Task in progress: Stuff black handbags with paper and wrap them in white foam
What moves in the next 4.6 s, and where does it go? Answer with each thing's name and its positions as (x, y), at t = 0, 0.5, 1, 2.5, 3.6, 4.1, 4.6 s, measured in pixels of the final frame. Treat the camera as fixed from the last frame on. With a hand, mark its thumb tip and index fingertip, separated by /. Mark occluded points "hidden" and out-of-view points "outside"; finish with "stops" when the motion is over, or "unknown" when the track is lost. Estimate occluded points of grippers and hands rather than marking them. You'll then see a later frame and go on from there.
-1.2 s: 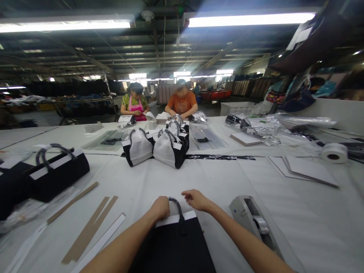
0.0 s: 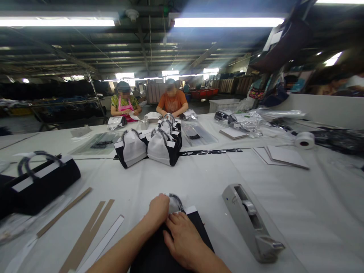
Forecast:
black handbag: (168, 243) (167, 239) (168, 246) (165, 270) outside outside outside
white foam sheet: (173, 205) (170, 206) (171, 226) (163, 241) outside outside outside
left hand: (172, 206)/(167, 204) (161, 195)/(164, 198) (155, 246)/(169, 230) outside/(177, 264) outside outside outside
right hand: (164, 232)/(162, 222) (166, 229)/(166, 230) (164, 232)/(157, 228) (185, 268)/(177, 267) outside outside outside

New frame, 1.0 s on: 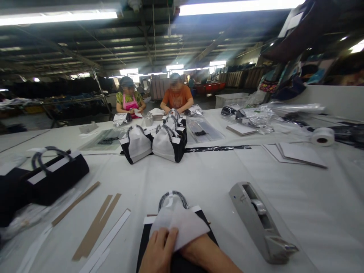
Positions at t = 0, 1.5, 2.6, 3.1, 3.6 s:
black handbag: (173, 241) (171, 264) outside (173, 272) outside
white foam sheet: (176, 221) (168, 237) outside outside outside
left hand: (161, 241)/(175, 226) outside/(183, 259) outside outside/(195, 272) outside
right hand: (170, 228)/(163, 223) (191, 263)/(183, 262) outside outside outside

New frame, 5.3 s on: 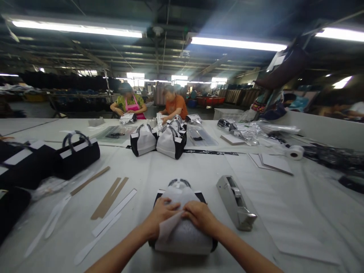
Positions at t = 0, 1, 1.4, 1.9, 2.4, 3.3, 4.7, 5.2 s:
black handbag: (182, 220) (184, 217) (183, 216) (181, 200) (182, 204) (182, 218) (180, 223) (179, 222)
white foam sheet: (182, 226) (183, 222) (181, 217) (181, 198) (182, 200) (183, 215) (181, 219) (182, 220)
right hand: (183, 212)/(185, 213) (184, 214)/(182, 215) (184, 208)/(186, 212) (188, 209)/(194, 210) (188, 209)/(192, 214) (205, 190)/(202, 192) (255, 209)/(254, 214) (259, 231)/(255, 239)

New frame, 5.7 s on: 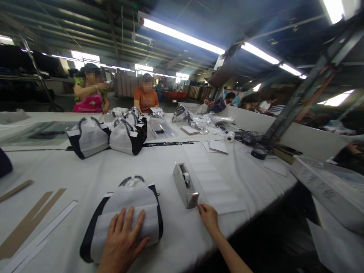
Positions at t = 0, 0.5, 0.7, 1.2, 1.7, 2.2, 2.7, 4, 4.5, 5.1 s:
black handbag: (123, 222) (124, 218) (123, 217) (124, 213) (125, 212) (125, 216) (123, 221) (119, 226) (129, 217) (116, 216)
white foam sheet: (126, 219) (125, 216) (126, 213) (126, 211) (126, 210) (126, 213) (126, 217) (122, 223) (128, 217) (116, 216)
strip of clear tape: (197, 202) (179, 209) (158, 214) (145, 201) (146, 200) stops
strip of clear tape: hidden hidden hidden hidden hidden hidden hidden (199, 207) (177, 197) (105, 214)
left hand: (143, 232)/(144, 212) (143, 234)/(142, 210) (143, 233)/(142, 210) (142, 231)/(141, 208) (145, 230)/(145, 206) (143, 229)/(147, 208) (142, 230)/(148, 213) (142, 233)/(148, 214) (118, 221)/(114, 207) (99, 218)/(100, 214)
right hand: (199, 203)/(197, 209) (182, 211)/(179, 221) (159, 218)/(159, 231) (146, 202)/(145, 203) (147, 200)/(142, 186) (168, 169)/(169, 173) (187, 183)/(190, 188) (202, 208)/(203, 217) (180, 193)/(179, 200) (105, 221)/(108, 224)

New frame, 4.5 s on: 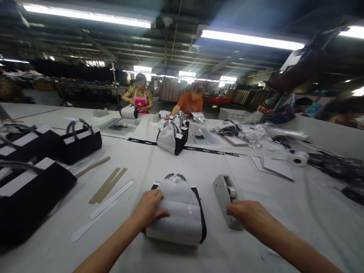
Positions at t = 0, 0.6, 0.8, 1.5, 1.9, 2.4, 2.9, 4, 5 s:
black handbag: (177, 212) (168, 206) (168, 205) (163, 196) (166, 195) (168, 192) (171, 197) (176, 210) (162, 205)
white foam sheet: (177, 212) (168, 206) (166, 207) (165, 198) (167, 197) (169, 193) (171, 197) (176, 210) (162, 207)
strip of clear tape: (229, 213) (172, 202) (160, 199) (157, 197) (155, 196) (154, 190) (158, 189) hidden hidden
left hand: (169, 212)/(165, 199) (156, 203)/(156, 200) (156, 197)/(156, 191) (153, 191)/(152, 175) (155, 201)/(150, 179) (156, 204)/(148, 179) (157, 205)/(155, 182) (162, 197)/(153, 187) (133, 202)/(138, 195)
right hand: (235, 210)/(231, 216) (174, 207)/(175, 212) (163, 204)/(164, 206) unknown

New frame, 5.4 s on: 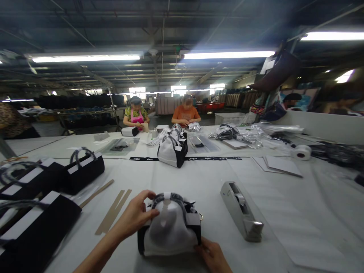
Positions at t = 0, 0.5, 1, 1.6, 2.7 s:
black handbag: (169, 227) (168, 247) (167, 231) (167, 215) (166, 214)
white foam sheet: (169, 229) (168, 241) (168, 229) (167, 215) (165, 215)
right hand: (197, 246)/(191, 244) (209, 265)/(203, 234) (218, 212)/(203, 207) (198, 220)/(196, 203) (185, 222)/(191, 210)

